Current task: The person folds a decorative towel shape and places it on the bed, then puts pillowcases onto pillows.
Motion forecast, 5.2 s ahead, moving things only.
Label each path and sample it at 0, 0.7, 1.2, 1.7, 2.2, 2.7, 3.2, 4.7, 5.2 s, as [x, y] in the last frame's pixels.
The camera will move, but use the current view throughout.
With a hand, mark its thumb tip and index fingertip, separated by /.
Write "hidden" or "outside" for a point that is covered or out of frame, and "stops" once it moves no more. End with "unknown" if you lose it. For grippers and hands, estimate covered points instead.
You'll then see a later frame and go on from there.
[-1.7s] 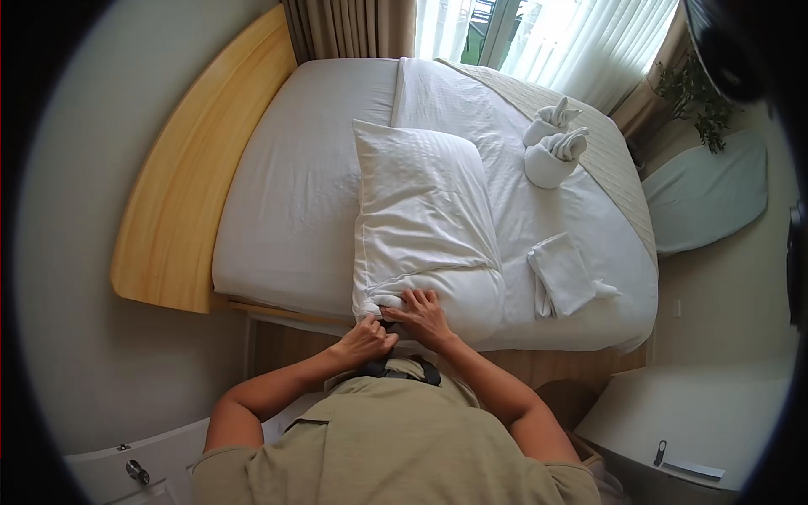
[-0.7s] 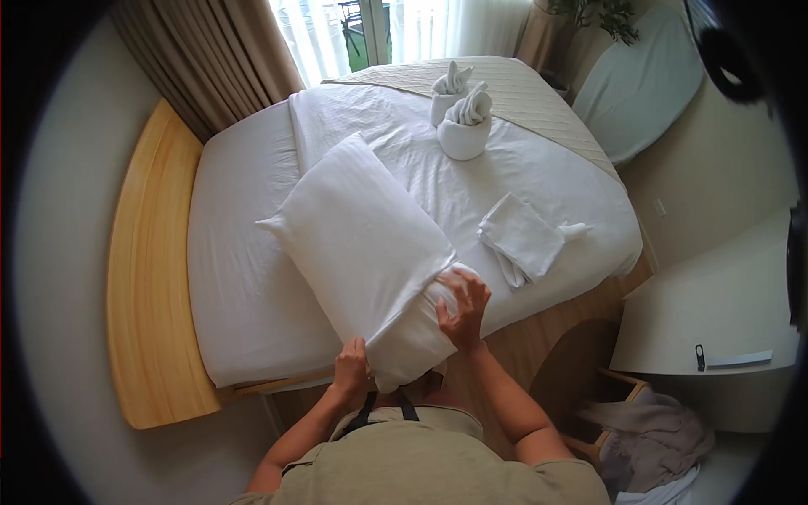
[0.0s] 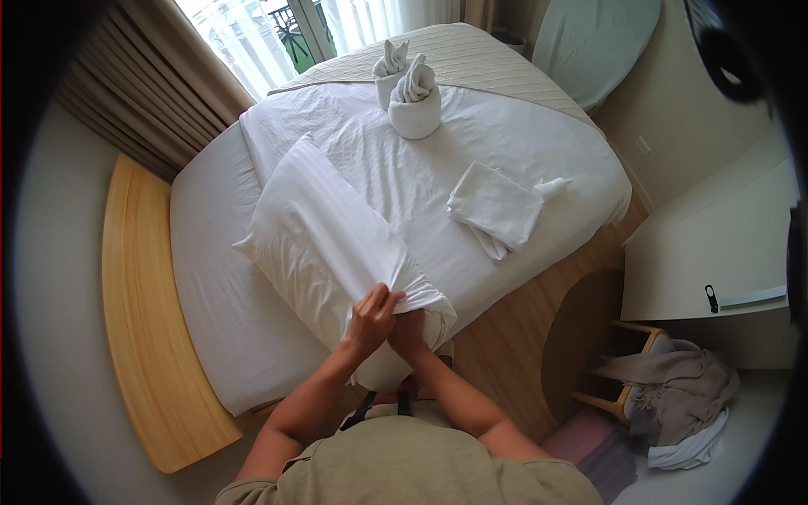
white pillow with navy corner: [347, 268] [288, 289] [260, 276] [309, 287] [365, 329] [309, 271] [256, 327] [289, 369] [314, 365]
white striped pillowcase: [335, 246] [231, 222] [284, 307] [332, 319] [422, 389] [265, 354] [301, 384] [288, 390] [309, 359]
left hand: [388, 301]/[398, 291] [89, 388]/[93, 392] [72, 375]/[67, 366] [184, 452]/[155, 427] outside [107, 461]/[104, 447] unknown
right hand: [384, 304]/[388, 293] [166, 269]/[211, 75] [151, 404]/[103, 366] [148, 418]/[115, 372] [235, 490]/[201, 493] [174, 474]/[141, 456] [286, 461]/[268, 425] outside/[185, 476] [298, 438]/[242, 383]

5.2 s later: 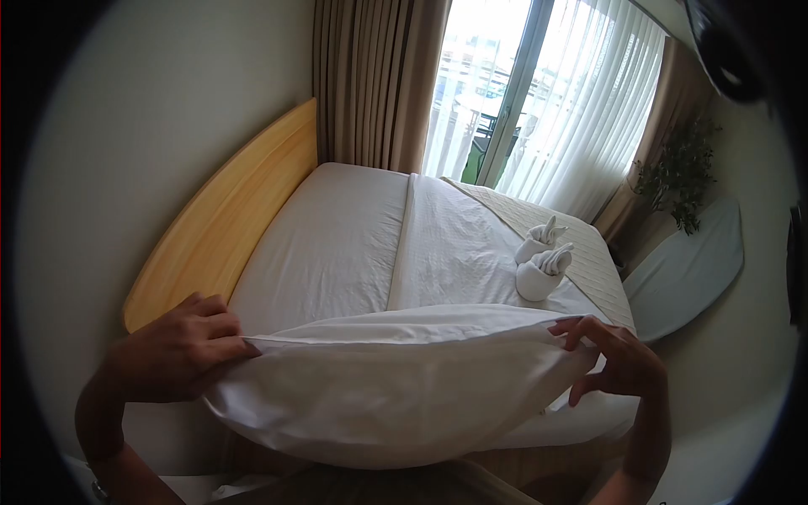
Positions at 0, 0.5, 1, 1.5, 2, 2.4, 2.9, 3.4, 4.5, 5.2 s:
white pillow with navy corner: [398, 391] [393, 290] [397, 282] [390, 356] stops
white striped pillowcase: [398, 385] [392, 289] [403, 281] [390, 357] [395, 355] stops
left hand: [232, 367]/[234, 351] [219, 209]/[215, 210] [469, 115]/[466, 116] [428, 347]/[433, 328] [333, 305]/[327, 292] [402, 292]/[400, 283] [402, 283]/[399, 284] [478, 459]/[490, 445] [541, 437]/[534, 431] [484, 422]/[485, 422]
right hand: [564, 384]/[572, 345] [583, 235]/[583, 237] [514, 384]/[521, 389] [499, 372]/[506, 372] [456, 345]/[467, 336] [465, 353]/[473, 343] [478, 364]/[486, 351] outside [589, 387]/[598, 369] [594, 385]/[608, 371]

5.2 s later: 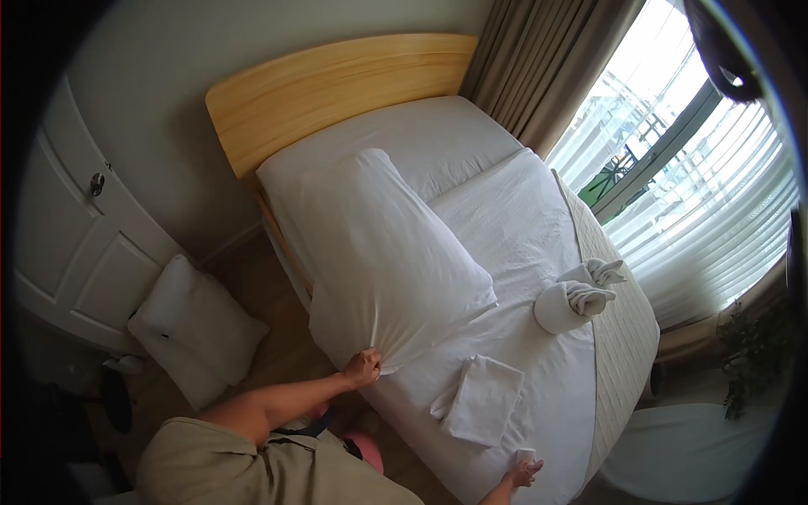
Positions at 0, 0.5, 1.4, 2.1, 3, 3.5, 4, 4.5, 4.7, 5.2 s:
white pillow with navy corner: [376, 252] [376, 252] [380, 245] [449, 174] [362, 242] [360, 240] [343, 167] [321, 153] [323, 153] [345, 203]
white striped pillowcase: [376, 252] [380, 251] [371, 234] [442, 166] [362, 235] [358, 229] [337, 145] [318, 133] [319, 136] [343, 195]
clear spray bottle with white top: [525, 460] [503, 415] [348, 279] [333, 246] [474, 375] [467, 365] stops
left hand: [375, 363]/[376, 364] [319, 362]/[325, 360] [346, 254]/[349, 262] [413, 91]/[427, 103] [326, 263]/[329, 264] [297, 166]/[291, 178] [280, 138]/[288, 140] [264, 110]/[268, 110] [268, 94]/[274, 96] [257, 168]/[263, 166]
right hand: [518, 459]/[543, 460] [488, 403]/[500, 402] [354, 254]/[362, 256] [334, 218]/[371, 215] [475, 385]/[490, 402] [470, 256]/[463, 266] [448, 178]/[446, 184] [426, 209]/[430, 197] [448, 184]/[438, 186] [405, 291]/[405, 290]

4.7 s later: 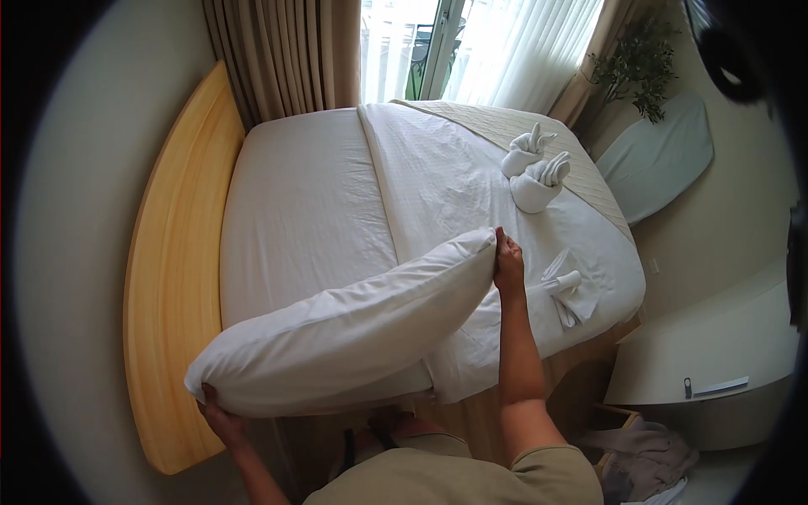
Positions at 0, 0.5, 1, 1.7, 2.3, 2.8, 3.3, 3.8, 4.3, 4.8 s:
white pillow with navy corner: [353, 335] [397, 329] [450, 340] [461, 348] [457, 341] [461, 340] [467, 340] [461, 326] [391, 386] [387, 451]
white striped pillowcase: [353, 335] [397, 329] [450, 340] [461, 348] [457, 341] [461, 340] [467, 340] [461, 326] [390, 412] outside
left hand: [203, 380]/[199, 368] [291, 421]/[290, 413] [477, 344]/[475, 339] [519, 327]/[515, 318] [521, 328]/[516, 324] [524, 326]/[520, 319] [501, 349]/[519, 321] [494, 353]/[525, 321] [302, 419]/[176, 351] [258, 448]/[258, 435]
right hand: [499, 225]/[490, 234] [517, 309]/[506, 308] [508, 349]/[507, 346] [507, 343]/[506, 332] [493, 326]/[503, 324] [504, 340]/[508, 337] [528, 338]/[525, 336] [563, 310]/[567, 290] [387, 353]/[391, 335] outside

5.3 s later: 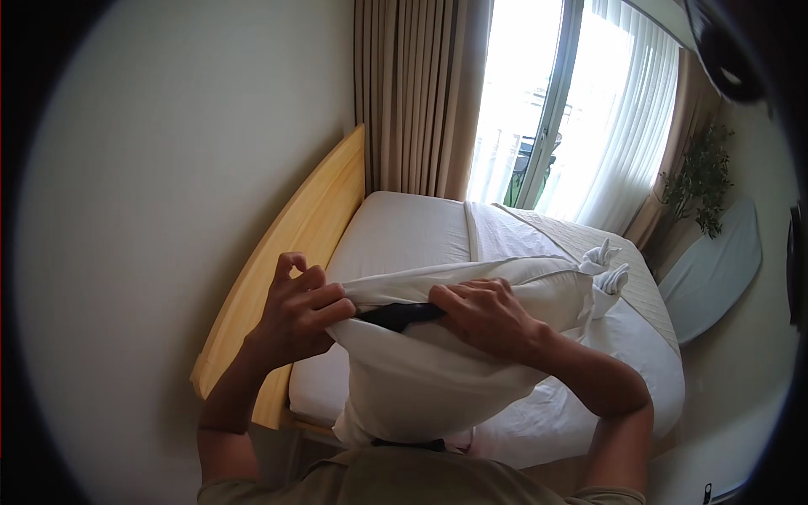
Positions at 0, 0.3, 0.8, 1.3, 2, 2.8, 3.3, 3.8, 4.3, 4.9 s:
white pillow with navy corner: [448, 347] [442, 349] [388, 356] [374, 360] [456, 340] [463, 385] [440, 374] [441, 390] [457, 410] [510, 313]
white striped pillowcase: [429, 385] [428, 404] [430, 360] [419, 391] [518, 285] [513, 353] [510, 342] [498, 358] [498, 382] [650, 441]
left hand: [339, 316]/[341, 313] [364, 396]/[355, 388] [481, 298]/[460, 246] [463, 258]/[449, 252] [390, 435]/[364, 410] [407, 356]/[407, 350] [343, 426]/[349, 419] [431, 361]/[419, 357] [447, 412]/[440, 404] [370, 320]/[361, 306]
right hand: [436, 316]/[440, 299] [436, 305]/[452, 300] [314, 402]/[305, 384] [468, 331]/[488, 331] [555, 296]/[562, 290] [442, 339]/[440, 312] [550, 367]/[569, 358] [444, 365]/[437, 343] [574, 315]/[570, 321] [711, 393]/[713, 393]

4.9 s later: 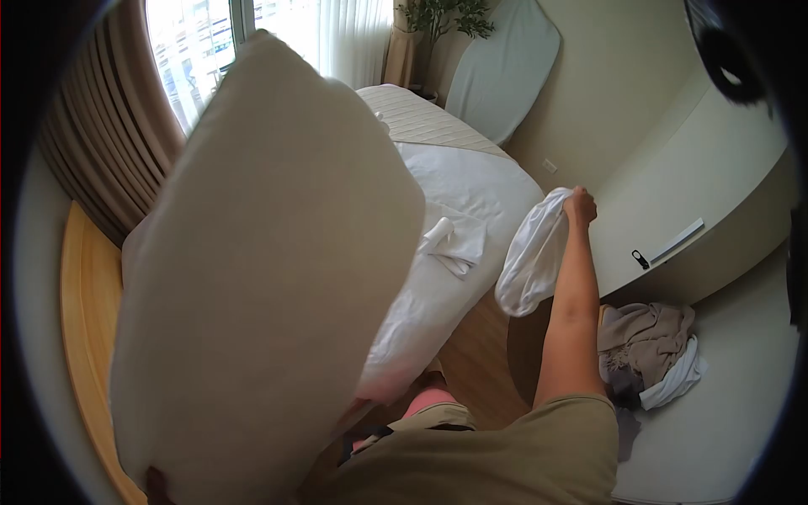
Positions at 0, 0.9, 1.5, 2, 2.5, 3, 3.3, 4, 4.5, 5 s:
white pillow with navy corner: [259, 278] [328, 282] stops
white striped pillowcase: [533, 255] [501, 164] stops
clear spray bottle with white top: [434, 235] [430, 238] [448, 165] [448, 165] [448, 165] [448, 165] hidden hidden hidden hidden
white pillowcase: [457, 242] [457, 242] [449, 231] [469, 163] [390, 111] [148, 487] outside outside outside [182, 452]
left hand: [143, 452]/[133, 441] [304, 342]/[307, 342] [399, 254]/[395, 240] [465, 104]/[471, 95] [238, 45]/[239, 39] unknown
right hand: [572, 192]/[574, 190] [461, 207]/[451, 200] [441, 228]/[442, 220] [485, 127]/[483, 115] [471, 103]/[462, 85] [221, 325]/[212, 313] [127, 209]/[119, 202] unknown

